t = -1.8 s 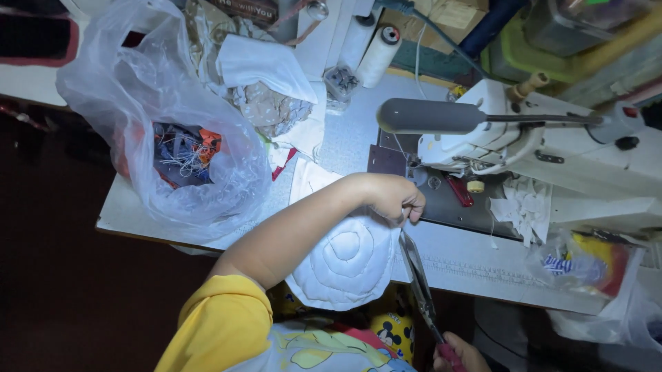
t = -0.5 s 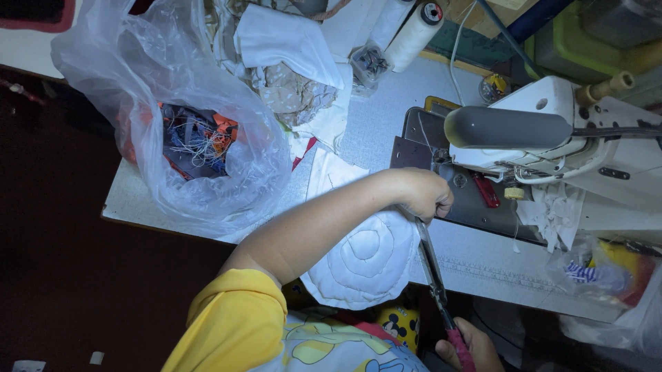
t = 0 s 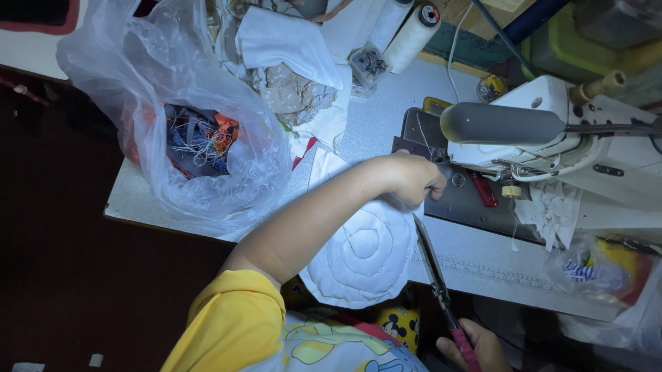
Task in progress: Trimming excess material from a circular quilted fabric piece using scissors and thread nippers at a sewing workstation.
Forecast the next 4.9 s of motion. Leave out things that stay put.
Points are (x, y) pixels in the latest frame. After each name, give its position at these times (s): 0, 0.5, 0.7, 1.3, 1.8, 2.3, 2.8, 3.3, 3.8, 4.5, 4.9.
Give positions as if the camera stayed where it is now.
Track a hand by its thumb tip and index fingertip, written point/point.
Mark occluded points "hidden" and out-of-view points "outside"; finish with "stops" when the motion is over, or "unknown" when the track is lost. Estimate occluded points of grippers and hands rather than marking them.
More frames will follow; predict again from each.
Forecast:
large scissors with pink handles: (442, 293) (443, 291) (441, 283) (443, 283) (440, 287) (436, 296) (435, 293) (442, 296) (436, 284) (445, 286) (459, 289)
white circular quilted fabric piece: (362, 240) (362, 242) (361, 243) (363, 244) (360, 247) (348, 243) (346, 239) (344, 243) (334, 263) (351, 263) (365, 238)
left hand: (406, 195)/(433, 202) (422, 211)/(438, 208) (423, 214)/(439, 208) (423, 218)/(440, 210) (398, 240)/(390, 222) (373, 301)/(393, 239) (365, 292)/(393, 240) (365, 294)/(389, 256) (373, 295)/(378, 252) (420, 208)/(407, 203) (446, 187)/(433, 177)
right hand: (435, 337)/(448, 346) (441, 335)/(453, 340) (440, 326)/(453, 331) (441, 323)/(457, 330) (440, 331)/(455, 340) (440, 341)/(449, 347) (434, 341)/(450, 346) (454, 346)/(469, 353) (445, 337)/(469, 333) (451, 333)/(470, 334) (461, 331)/(482, 339)

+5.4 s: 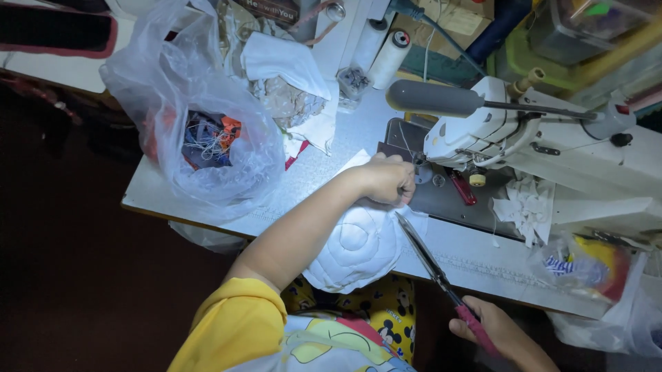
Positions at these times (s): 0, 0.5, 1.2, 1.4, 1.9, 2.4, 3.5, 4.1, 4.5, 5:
large scissors with pink handles: (441, 279) (433, 269) (437, 267) (439, 265) (438, 265) (427, 275) (423, 266) (423, 265) (423, 263) (428, 259)
white circular quilted fabric piece: (354, 232) (354, 232) (354, 233) (354, 234) (351, 229) (327, 238) (334, 239) stops
left hand: (391, 199)/(399, 209) (396, 194)/(396, 204) (399, 195)/(398, 202) (399, 195)/(399, 203) (369, 183)/(373, 166) (364, 228)/(366, 209) (379, 194)/(374, 195) (379, 191)/(374, 193) (371, 181)/(377, 189) (359, 175)/(367, 178)
right hand: (445, 319)/(466, 325) (439, 306)/(445, 313) (442, 304)/(464, 311) (444, 304)/(467, 309) (444, 299)/(465, 307) (439, 320)/(459, 322) (432, 300)/(445, 310) (432, 298)/(451, 306) (427, 296)/(437, 306) (440, 289)/(456, 294)

